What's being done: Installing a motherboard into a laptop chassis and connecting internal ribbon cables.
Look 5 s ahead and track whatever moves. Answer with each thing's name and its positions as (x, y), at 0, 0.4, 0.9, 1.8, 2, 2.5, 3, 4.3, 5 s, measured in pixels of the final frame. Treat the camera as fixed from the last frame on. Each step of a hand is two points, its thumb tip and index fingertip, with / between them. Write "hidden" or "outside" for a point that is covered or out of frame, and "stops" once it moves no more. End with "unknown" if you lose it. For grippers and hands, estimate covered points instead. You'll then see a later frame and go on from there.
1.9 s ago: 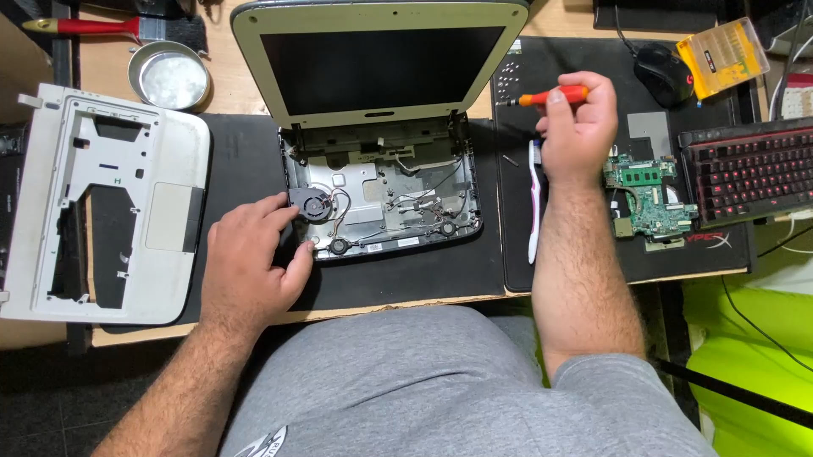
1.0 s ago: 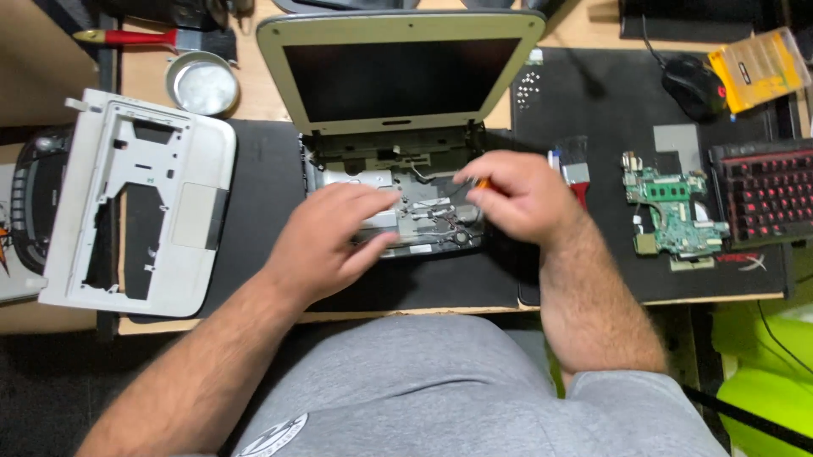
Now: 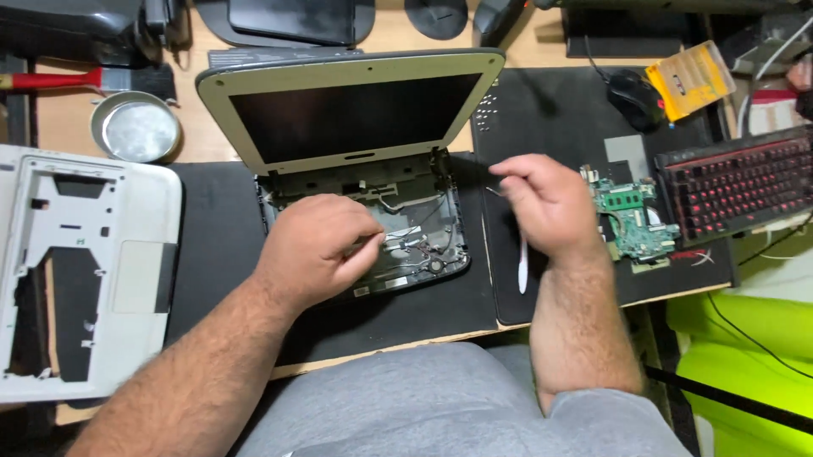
orange and red screwdriver: (504, 232) (547, 232) (557, 227) hidden hidden hidden hidden (378, 202) (391, 206)
small metal screwdriver bit: (493, 192) (493, 192) (493, 192) (493, 192) (493, 192) (492, 188) (390, 216) (347, 198) (348, 201)
left hand: (382, 236)/(380, 237) (382, 231)/(382, 234) (381, 233)/(383, 233) (383, 234)/(384, 235) (385, 235)/(384, 235) (387, 235)/(386, 235) (374, 228)/(377, 231) (334, 199)/(328, 213) (340, 198)/(330, 203)
right hand: (504, 179)/(494, 168) (528, 231)/(529, 213) (537, 223)/(545, 205) (552, 142)/(551, 140) (520, 149)/(521, 145) (501, 194)/(500, 188) (396, 221)/(400, 219) (380, 215)/(358, 177) (373, 208)/(371, 202)

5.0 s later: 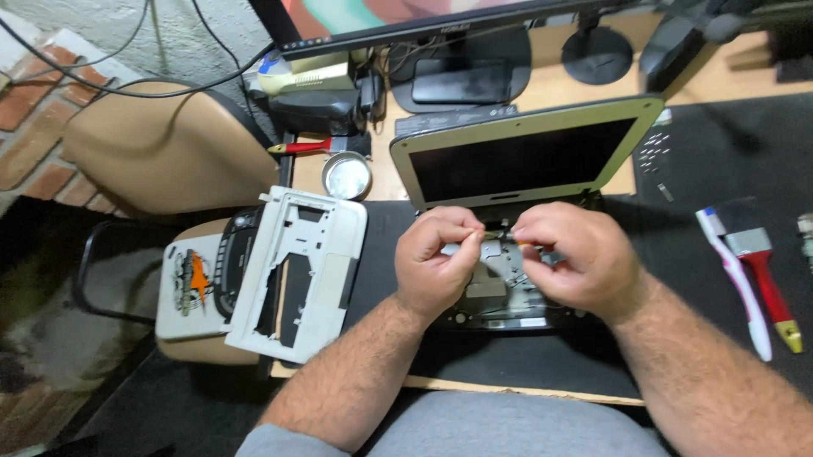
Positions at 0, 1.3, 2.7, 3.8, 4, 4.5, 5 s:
orange and red screwdriver: (531, 241) (558, 228) (561, 248) (504, 233) (500, 236) (488, 236) (485, 235)
small metal screwdriver bit: (492, 234) (497, 233) (513, 253) hidden hidden hidden hidden
left hand: (485, 231)/(475, 234) (492, 234)/(485, 233) (511, 251)/(511, 251) (462, 273)/(463, 268) (463, 270)/(461, 268) (466, 266)/(464, 266) (461, 255)/(458, 259)
right hand: (514, 242)/(512, 236) (550, 232)/(569, 207) (551, 252)/(573, 218) (496, 240)/(497, 211) (492, 241)/(491, 215) (485, 239)/(483, 222) (476, 241)/(486, 223)

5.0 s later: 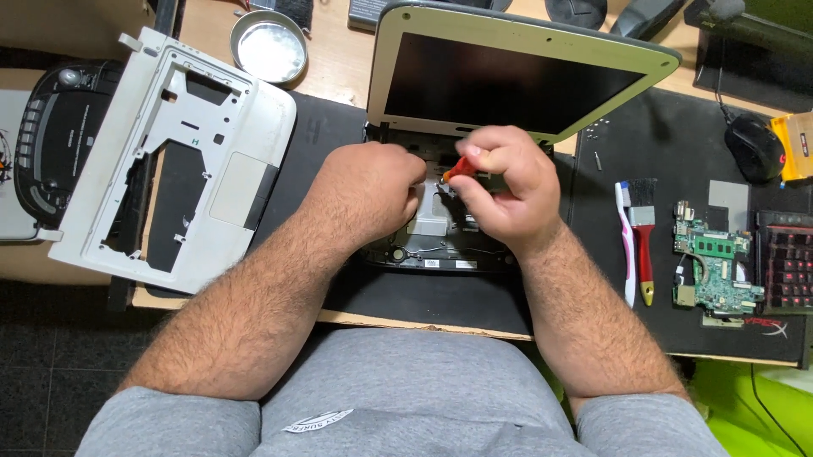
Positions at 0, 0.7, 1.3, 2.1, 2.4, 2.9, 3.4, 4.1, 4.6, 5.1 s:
orange and red screwdriver: (459, 169) (457, 170) (459, 165) (457, 164) (455, 162) (460, 165) (499, 175) (653, 111) (677, 122) (558, 158)
small metal screwdriver bit: hidden hidden hidden hidden hidden hidden hidden (605, 131) (615, 143) (483, 172)
left hand: (412, 188)/(406, 192) (454, 192)/(451, 158) (457, 181)/(466, 171) (451, 178)/(447, 168) (447, 176)/(444, 170) (414, 145)/(426, 144) (385, 94)/(378, 93) (419, 137)/(409, 137) (445, 163)/(446, 155) (467, 199)/(478, 162)
right hand: (445, 174)/(462, 156) (458, 167)/(465, 163) (458, 169)/(466, 150) (444, 173)/(452, 154) (445, 167)/(454, 146) (446, 167)/(460, 159) (486, 182)/(505, 158) (653, 104)/(681, 87) (687, 112)/(727, 98) (580, 158)/(611, 139)

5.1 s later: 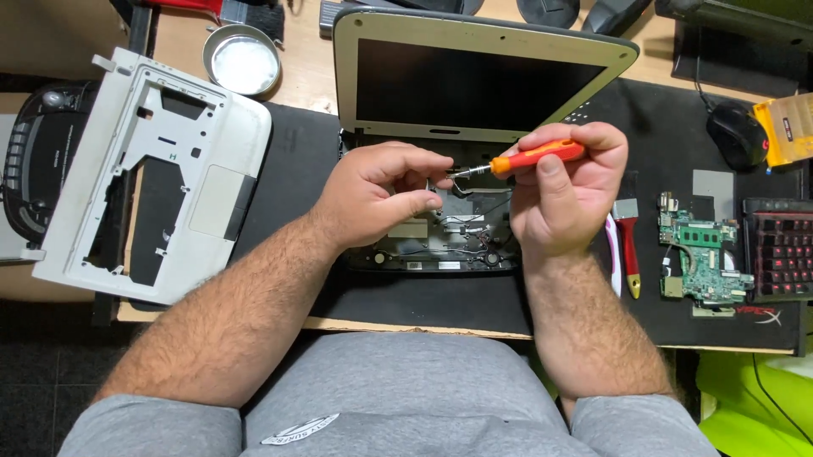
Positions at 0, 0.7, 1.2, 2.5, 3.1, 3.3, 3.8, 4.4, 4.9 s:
orange and red screwdriver: (527, 157) (510, 166) (512, 169) (501, 184) (481, 196) (477, 198) (483, 190) (484, 187) (393, 163)
small metal screwdriver bit: (455, 174) (444, 177) (446, 176) hidden hidden hidden (435, 198) (436, 196) hidden
left hand: (442, 201)/(451, 164) (431, 181)/(437, 181) (433, 172)/(442, 175) (436, 192)/(434, 190) (436, 200)/(434, 202) (440, 198)/(440, 197) (381, 357)/(437, 293) outside/(510, 446) (335, 209)/(328, 159)
right hand: (548, 157)/(577, 136) (528, 165)/(565, 149) (524, 172)/(563, 156) (508, 190)/(543, 171) (477, 206)/(505, 178) (471, 211)/(496, 186) (483, 198)/(510, 169) (487, 193)/(514, 167) (390, 166)/(391, 140)

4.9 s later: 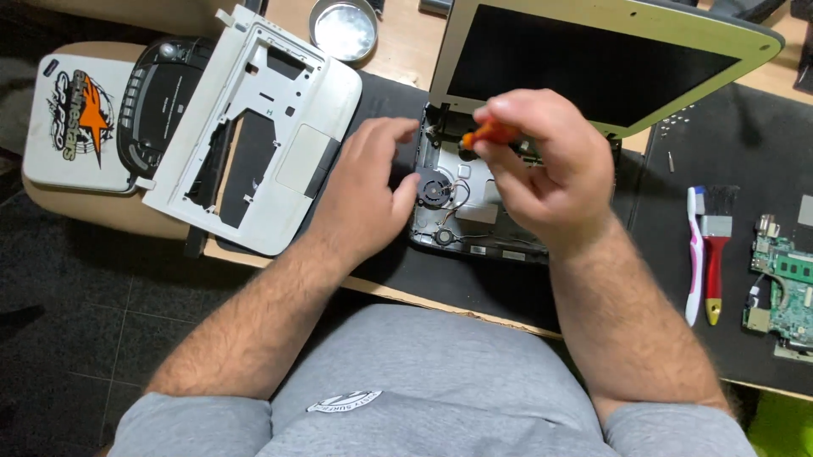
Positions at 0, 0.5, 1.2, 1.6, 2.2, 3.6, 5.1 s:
orange and red screwdriver: (486, 133) (457, 145) (452, 150) (449, 151) (443, 152) (440, 150) (431, 151)
left hand: (412, 177)/(414, 127) (414, 165)/(423, 150) (413, 166)/(423, 159) (413, 166)/(423, 160) (414, 168)/(424, 167) (448, 178)/(437, 153) (423, 160)/(437, 151)
right hand: (480, 138)/(492, 108) (447, 154)/(455, 121) (445, 155)/(450, 126) (442, 158)/(447, 125) (439, 162)/(434, 131) (431, 157)/(446, 147) (427, 165)/(431, 140)

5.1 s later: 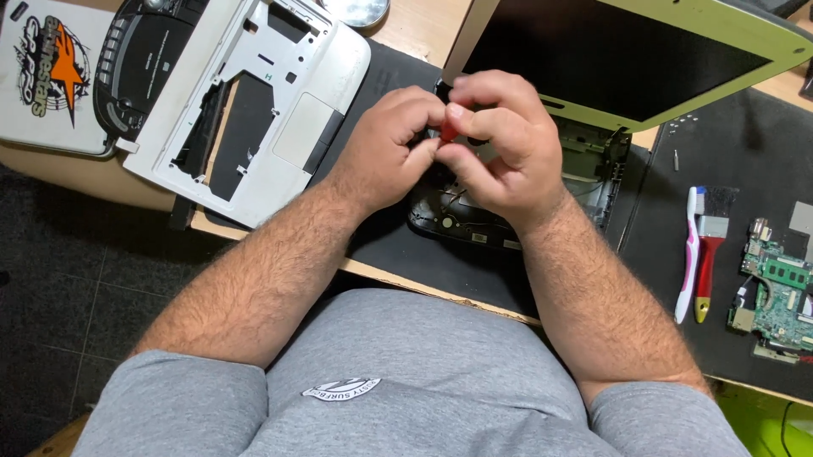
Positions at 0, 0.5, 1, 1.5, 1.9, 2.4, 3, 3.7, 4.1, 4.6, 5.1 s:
orange and red screwdriver: (448, 129) (449, 129) (447, 131) (450, 129) (450, 123) (454, 126) (442, 126) (446, 124) (451, 123) (812, 129) (752, 111)
small metal screwdriver bit: hidden hidden hidden hidden hidden hidden hidden hidden hidden (709, 125) (689, 126)
left hand: (434, 140)/(450, 131) (445, 139)/(436, 134) (447, 130)/(449, 135) (451, 127)/(461, 121) (440, 128)/(457, 124) (461, 128)/(465, 126) (454, 130)/(451, 130) (408, 120)/(428, 105) (414, 127)/(431, 117) (424, 146)/(439, 140) (429, 140)/(440, 134)
right hand: (443, 145)/(450, 118) (438, 139)/(455, 129) (441, 136)/(438, 113) (441, 130)/(442, 111) (447, 126)/(446, 116) (441, 132)/(454, 121) (432, 131)/(434, 114) (433, 135)/(439, 121) (439, 127)/(444, 120) outside (751, 103)/(795, 85)

